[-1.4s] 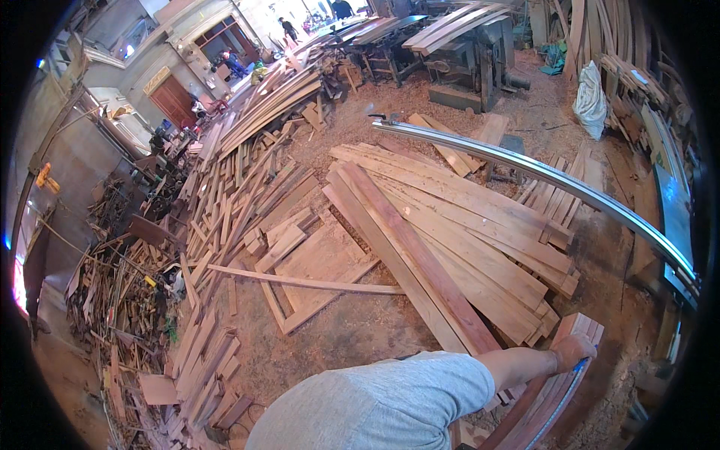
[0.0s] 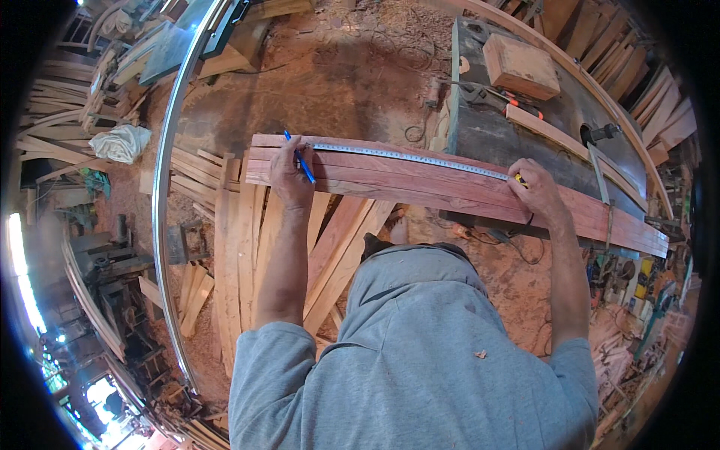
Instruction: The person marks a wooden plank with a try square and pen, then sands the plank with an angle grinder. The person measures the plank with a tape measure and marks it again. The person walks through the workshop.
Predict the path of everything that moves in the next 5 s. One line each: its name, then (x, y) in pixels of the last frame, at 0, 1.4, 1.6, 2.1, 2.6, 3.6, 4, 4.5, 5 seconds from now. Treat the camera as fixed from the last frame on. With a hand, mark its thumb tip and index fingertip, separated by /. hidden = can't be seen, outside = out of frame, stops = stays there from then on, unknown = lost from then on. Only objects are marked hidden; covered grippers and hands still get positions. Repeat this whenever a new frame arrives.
blue pen: (302, 161) (381, 170) (383, 168) (389, 168) (389, 169) (301, 142) (313, 137) (367, 141) (368, 138)
yellow tape measure: (414, 159) (421, 161) (421, 161) (422, 162) (422, 161) (420, 160) (436, 163) (470, 169) (471, 171)
left hand: (310, 148)/(299, 138) (400, 165)/(404, 157) (405, 167)/(407, 158) (407, 170)/(408, 160) (407, 172)/(408, 161) (311, 149)/(305, 150) (326, 146)/(317, 147) (368, 152)/(360, 149) (372, 153)/(364, 149)
right hand: (512, 180)/(516, 177) (512, 181)/(516, 178) (512, 181)/(516, 176) (512, 181)/(517, 177) (513, 182)/(516, 176) (513, 181)/(517, 177) (525, 185)/(529, 181) (551, 192)/(555, 187) (553, 194)/(557, 190)

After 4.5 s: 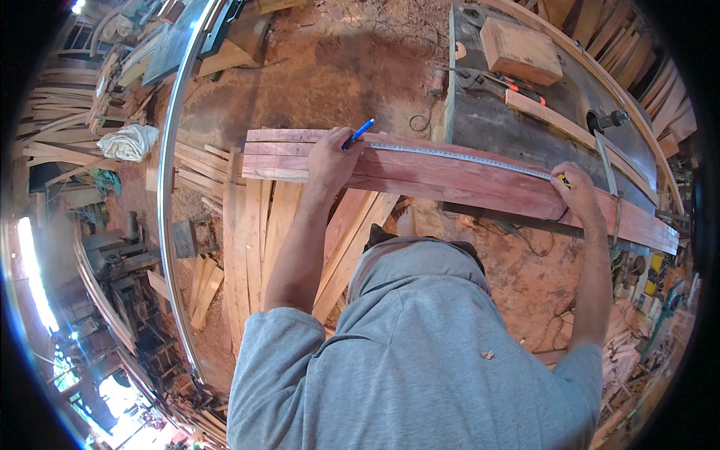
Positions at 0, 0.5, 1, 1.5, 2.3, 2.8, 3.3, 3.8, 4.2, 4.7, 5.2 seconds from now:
blue pen: (359, 133) (360, 129) (362, 129) (354, 130) (391, 134) (392, 136) (387, 138) (433, 162) (489, 175) stops
yellow tape measure: (466, 157) (467, 159) (472, 159) (470, 159) (501, 165) (502, 165) (498, 165) (497, 165) (505, 167) stops
left hand: (360, 143)/(352, 141) (364, 145)/(356, 141) (366, 145)/(357, 141) (362, 144)/(352, 141) (396, 144)/(387, 148) (398, 145)/(389, 148) (393, 145)/(387, 145) (450, 154)/(457, 158) (508, 176)/(509, 167) stops
right hand: (554, 181)/(558, 176) (556, 183)/(560, 179) (556, 183)/(559, 179) (554, 183)/(558, 180) (582, 190)/(584, 186) (582, 189)/(584, 185) (579, 191)/(582, 185) (578, 190)/(582, 190) (577, 189)/(580, 186) stops

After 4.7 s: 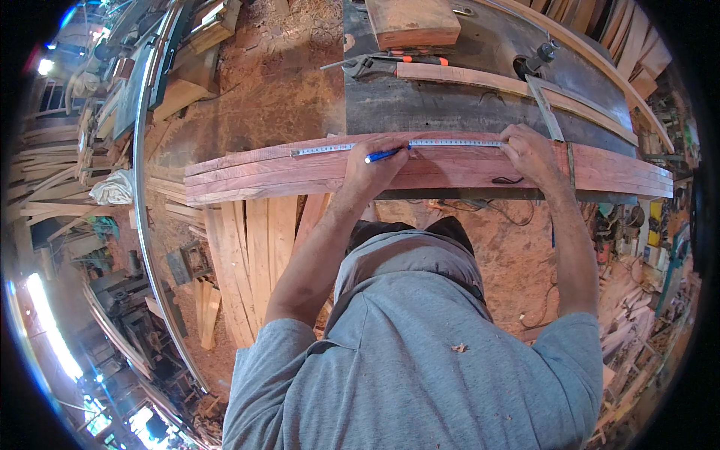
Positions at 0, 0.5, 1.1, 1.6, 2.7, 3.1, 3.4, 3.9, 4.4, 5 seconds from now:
blue pen: (384, 154) (384, 154) (382, 156) (384, 156) (401, 156) (277, 150) (274, 148) (281, 148) (273, 149) (211, 446)
left hand: (403, 153)/(407, 142) (401, 153)/(404, 142) (401, 152)/(403, 143) (405, 150)/(406, 144) (418, 154)/(419, 146) (292, 161)/(291, 147) (287, 153)/(286, 151) (294, 153)/(290, 152) (294, 152)/(295, 150) outside

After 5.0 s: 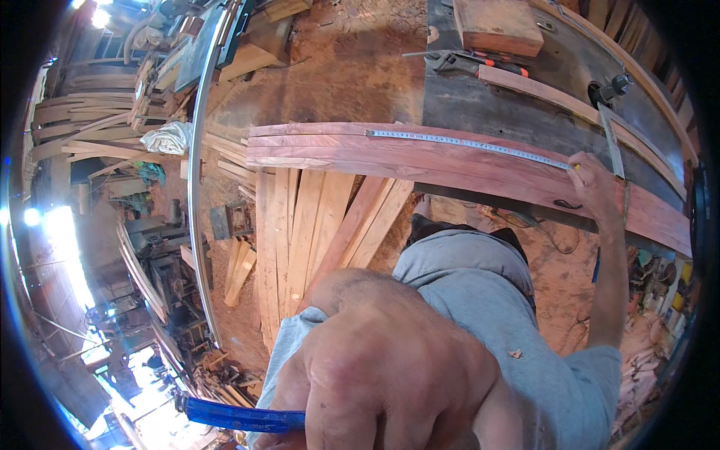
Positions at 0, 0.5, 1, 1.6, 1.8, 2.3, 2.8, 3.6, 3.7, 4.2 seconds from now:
blue pen: (248, 417) (239, 417) (346, 125) (344, 134) (341, 140) (343, 139) (338, 140) (333, 141) (339, 139) (356, 143)
yellow tape measure: (474, 144) (472, 145) (478, 146) (476, 178) stops
left hand: outside/(335, 439) outside/(318, 448) (358, 130)/(357, 122) (355, 146)/(357, 139) (357, 147)/(358, 142) (357, 147)/(360, 142) (354, 146)/(356, 141) (352, 145)/(354, 141) (351, 146)/(353, 141) (371, 148)/(371, 145)
right hand: (572, 171)/(576, 166) (574, 170)/(577, 166) (571, 171)/(566, 167) (554, 224)/(558, 221) (557, 221)/(561, 219) (560, 216)/(565, 215) (559, 215)/(564, 213) (557, 216)/(560, 217) (558, 216)/(561, 216) (568, 214)/(572, 207)

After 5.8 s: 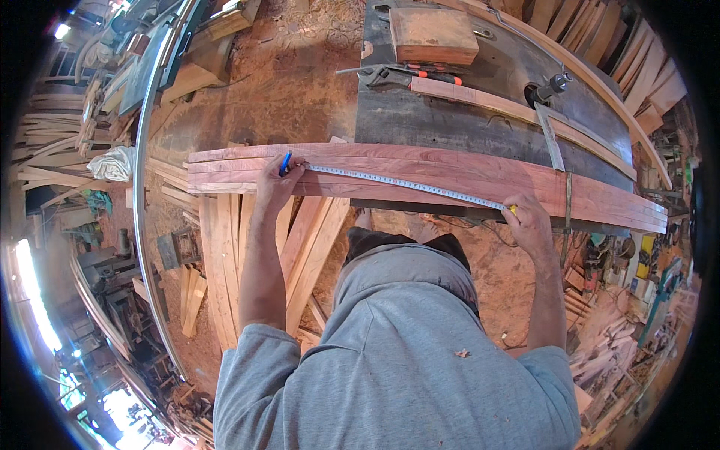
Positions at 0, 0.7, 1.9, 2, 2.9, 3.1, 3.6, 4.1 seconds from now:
blue pen: (286, 163) (286, 161) (411, 129) (416, 129) (425, 135) (425, 135) (431, 133) (440, 136)
yellow tape measure: (407, 183) (408, 182) (492, 161) (493, 161) (504, 165) stops
left hand: (302, 167)/(302, 164) (304, 165)/(303, 160) (414, 149)/(412, 147) (418, 147)/(417, 144) (428, 154)/(426, 149) (431, 154)/(428, 149) (431, 151)/(430, 147) (438, 154)/(435, 149)
right hand: (506, 212)/(510, 209) (507, 210)/(511, 208) (560, 184)/(562, 181) (562, 181)/(563, 178) (563, 181)/(566, 177) stops

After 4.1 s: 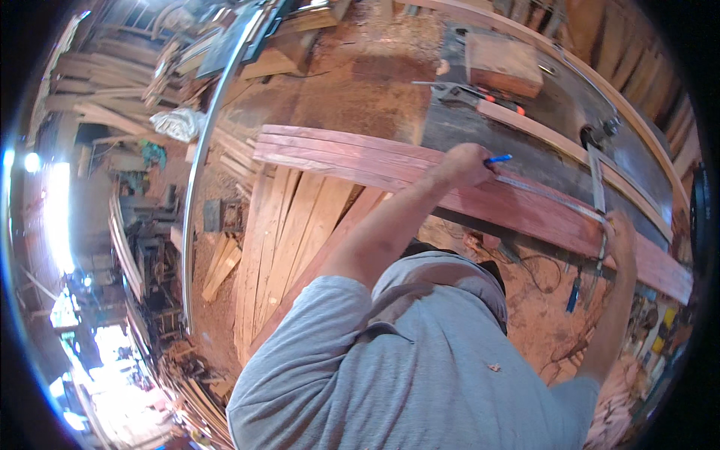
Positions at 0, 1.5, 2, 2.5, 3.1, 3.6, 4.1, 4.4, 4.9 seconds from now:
blue pen: (497, 160) (285, 120) (283, 123) (282, 126) (280, 127) (280, 127) (281, 127) (280, 127) (287, 124)
yellow tape measure: (551, 195) (343, 139) (345, 140) (344, 141) (343, 141) (343, 141) (344, 140) (343, 140) (350, 142)
left hand: (492, 176)/(490, 171) (292, 132)/(294, 130) stops
right hand: (608, 224)/(610, 222) (406, 148)/(408, 145) stops

